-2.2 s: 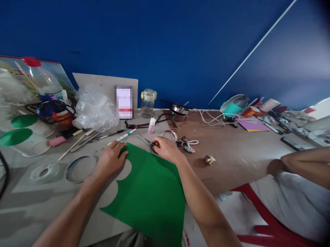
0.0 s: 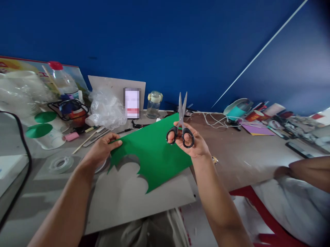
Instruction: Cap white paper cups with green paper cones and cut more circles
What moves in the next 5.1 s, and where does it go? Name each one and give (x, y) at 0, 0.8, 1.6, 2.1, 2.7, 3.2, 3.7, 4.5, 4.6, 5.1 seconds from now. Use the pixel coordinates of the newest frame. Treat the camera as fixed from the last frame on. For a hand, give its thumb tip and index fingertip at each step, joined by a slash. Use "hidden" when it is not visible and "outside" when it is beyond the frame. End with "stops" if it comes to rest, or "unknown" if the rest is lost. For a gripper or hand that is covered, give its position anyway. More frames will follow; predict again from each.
black-handled scissors: (181, 126) (146, 156) (144, 157) (140, 158) (143, 155) stops
large green paper sheet: (155, 151) (152, 132) (152, 132) (154, 135) (155, 132) (154, 132) (154, 133) (155, 135) (157, 137) (182, 129)
left hand: (124, 142)/(120, 141) (127, 136)/(121, 138) (127, 136)/(121, 138) (131, 138)/(125, 140) (134, 140)/(129, 142) (134, 140)/(130, 142) (134, 140)/(130, 142) (133, 141)/(130, 142) stops
right hand: (185, 134)/(172, 125) (150, 169)/(140, 161) (141, 162)/(138, 160) (137, 160)/(135, 159) (139, 157)/(135, 156) (138, 157)/(137, 157) (137, 159)/(137, 156) (139, 161)/(138, 156) (139, 162)/(137, 156) (142, 164)/(140, 156)

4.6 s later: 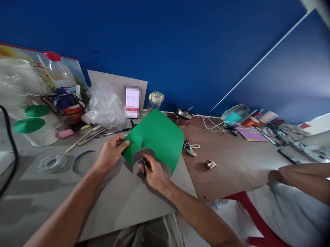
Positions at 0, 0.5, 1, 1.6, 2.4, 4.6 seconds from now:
large green paper sheet: (157, 139) (184, 132) (186, 134) (190, 140) (183, 137) (185, 172)
left hand: (132, 141)/(129, 142) (131, 142)/(127, 142) (130, 142)/(126, 143) (129, 143)/(125, 145) (130, 146)/(125, 148) (132, 143)/(134, 140)
right hand: (138, 164)/(136, 157) (140, 165)/(138, 157) (140, 167)/(138, 159) (139, 169)/(138, 163) (139, 169)/(139, 164) (144, 161)/(144, 160)

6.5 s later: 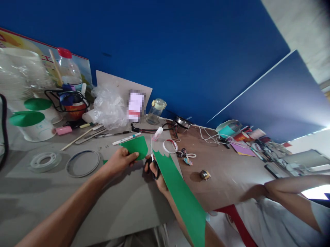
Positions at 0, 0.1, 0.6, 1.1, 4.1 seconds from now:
black-handled scissors: (152, 159) (158, 153) (172, 147) (159, 153) (153, 162)
large green paper sheet: (183, 197) (189, 199) (207, 196) (195, 201) (187, 201)
small green paper piece: (136, 148) (137, 149) (143, 160) (143, 160) (134, 151)
left hand: (142, 154)/(131, 165) (142, 155)/(132, 164) (145, 167)/(142, 167) (147, 167)/(147, 164) (138, 160)/(135, 158)
right hand: (150, 161)/(146, 159) (161, 158)/(151, 155) (172, 151)/(166, 148) (153, 159)/(154, 153) (147, 161)/(147, 160)

